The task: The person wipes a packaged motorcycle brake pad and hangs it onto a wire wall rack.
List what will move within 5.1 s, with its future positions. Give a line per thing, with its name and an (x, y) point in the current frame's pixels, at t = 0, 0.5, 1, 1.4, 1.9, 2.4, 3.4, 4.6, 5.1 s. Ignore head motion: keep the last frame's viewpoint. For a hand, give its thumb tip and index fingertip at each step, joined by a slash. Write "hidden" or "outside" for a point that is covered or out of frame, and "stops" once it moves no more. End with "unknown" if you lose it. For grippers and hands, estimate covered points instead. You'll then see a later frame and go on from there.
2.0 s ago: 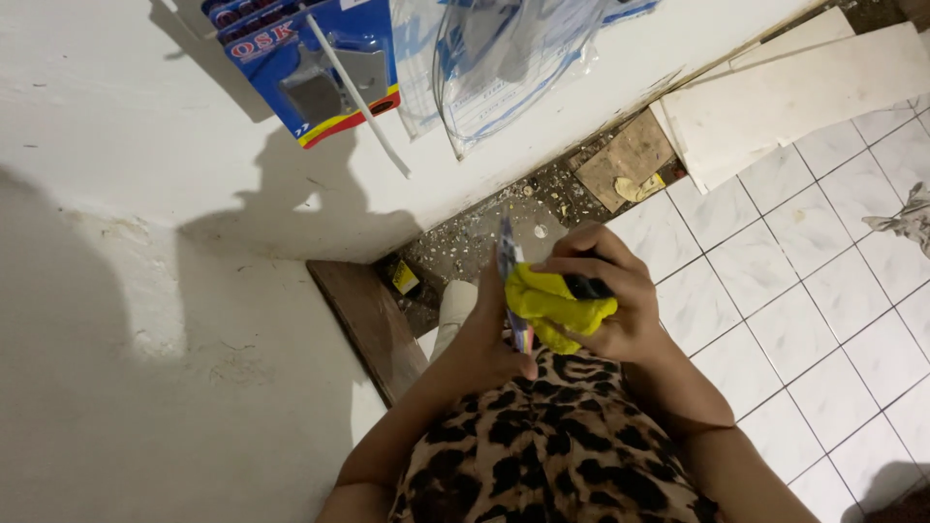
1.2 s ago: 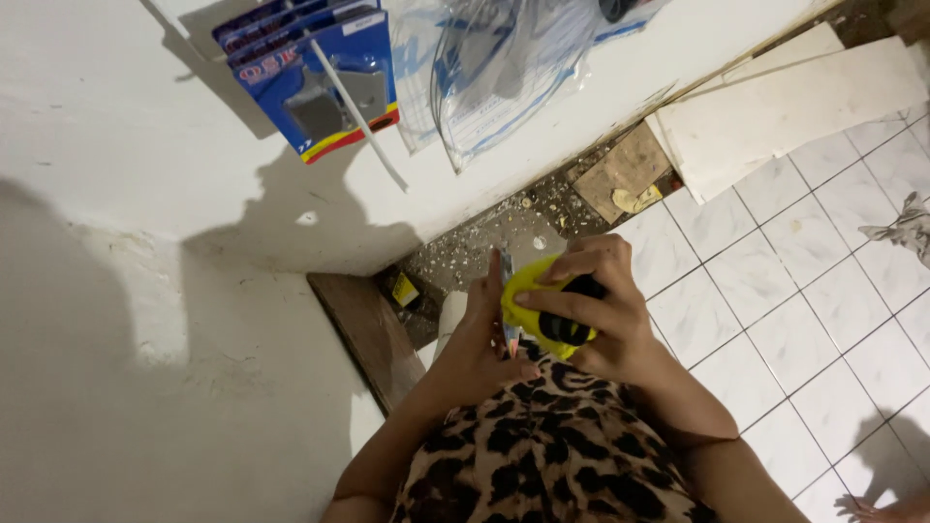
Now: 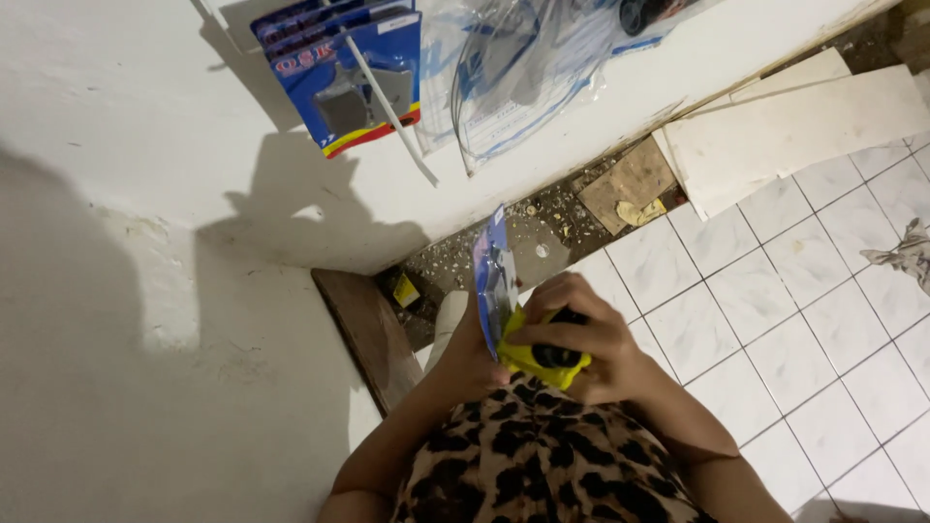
blue OSK brake pad package: (496, 285) (485, 320) (469, 295) (461, 319) (476, 313) (523, 309) (531, 293) (516, 281) (517, 286)
yellow cleaning cloth with black item: (543, 349) (552, 335) (539, 355) (540, 346) (574, 305) (612, 296) (570, 341) (559, 344) (582, 290)
left hand: (499, 384)/(499, 269) (529, 407)/(534, 325) (499, 368)/(514, 339) (495, 376)/(505, 367) (473, 365)/(503, 347) (500, 336)/(517, 334) (539, 357)/(526, 343) (537, 360)/(537, 335) (527, 351)/(530, 334)
right hand: (549, 392)/(517, 336) (532, 350)/(526, 306) (528, 368)/(512, 328) (526, 364)/(520, 316) (560, 319)/(565, 268) (592, 309)/(607, 257) (552, 351)/(554, 303) (542, 363)/(541, 314) (575, 310)/(600, 264)

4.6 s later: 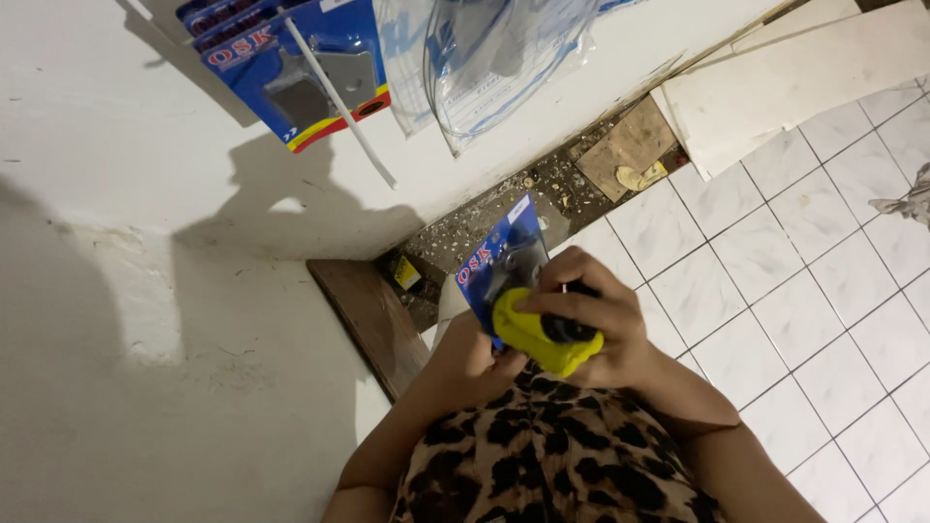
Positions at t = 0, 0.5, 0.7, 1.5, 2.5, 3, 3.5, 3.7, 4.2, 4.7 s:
blue OSK brake pad package: (503, 270) (505, 275) (502, 270) (517, 269) (509, 281) (488, 270) (487, 260) (485, 267) (478, 250) (476, 243)
yellow cleaning cloth with black item: (546, 333) (566, 276) (537, 336) (551, 313) (582, 275) (539, 328) (529, 346) (558, 280) (574, 253) (573, 306)
left hand: (529, 349)/(528, 323) (519, 340)/(521, 323) (519, 342)/(522, 320) (520, 344)/(521, 326) (517, 336)/(526, 318) (504, 332)/(517, 309) (515, 358)/(518, 305) (510, 342)/(511, 297) (496, 323)/(485, 275) (480, 291)/(472, 260)
right hand: (530, 353)/(525, 303) (560, 297)/(582, 248) (521, 353)/(521, 306) (537, 344)/(546, 284) (571, 299)/(583, 234) (539, 346)/(530, 295) (524, 368)/(505, 325) (544, 296)/(544, 242) (575, 266)/(562, 220) (559, 295)/(535, 273)

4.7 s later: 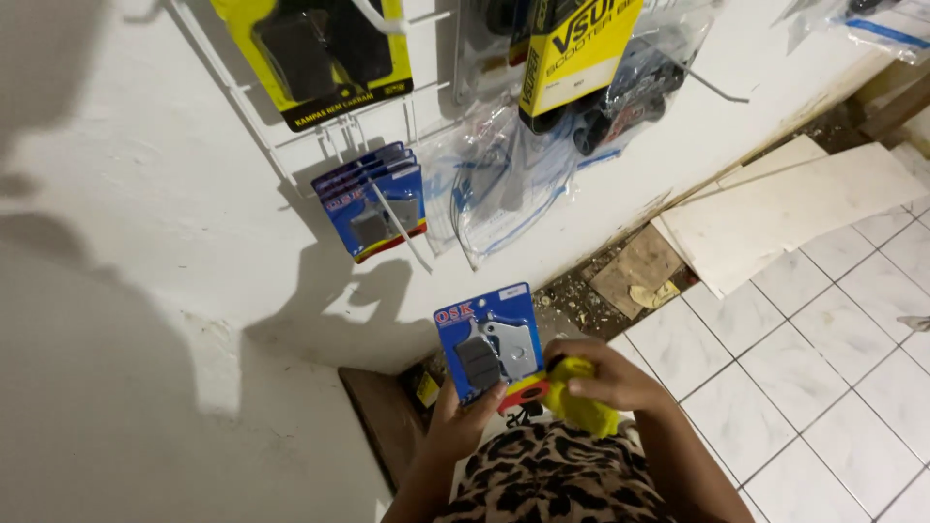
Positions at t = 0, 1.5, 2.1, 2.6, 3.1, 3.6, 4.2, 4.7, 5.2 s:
blue OSK brake pad package: (493, 347) (490, 251) (451, 176) (444, 184) (410, 146) (382, 103) stops
yellow cleaning cloth with black item: (581, 400) (503, 322) (491, 298) (488, 304) (484, 288) (490, 295) (471, 305) (458, 317) (524, 363)
blue OSK brake pad package: (378, 214) (378, 214) (378, 214) (378, 214) (378, 214) (378, 214) (378, 214) (394, 255) (437, 312)
left hand: (498, 391)/(490, 363) (478, 377)/(486, 324) (472, 377)/(482, 323) (475, 380)/(482, 330) (474, 386)/(481, 332) (488, 364)/(485, 323) (489, 355)/(488, 324) stops
right hand: (567, 389)/(545, 371) (509, 291)/(484, 278) (490, 241)/(462, 224) (486, 249)/(459, 232) (475, 222)/(446, 216) (463, 255)/(439, 208) (446, 272)/(429, 253) (432, 282)/(422, 282) (497, 340)/(479, 341)

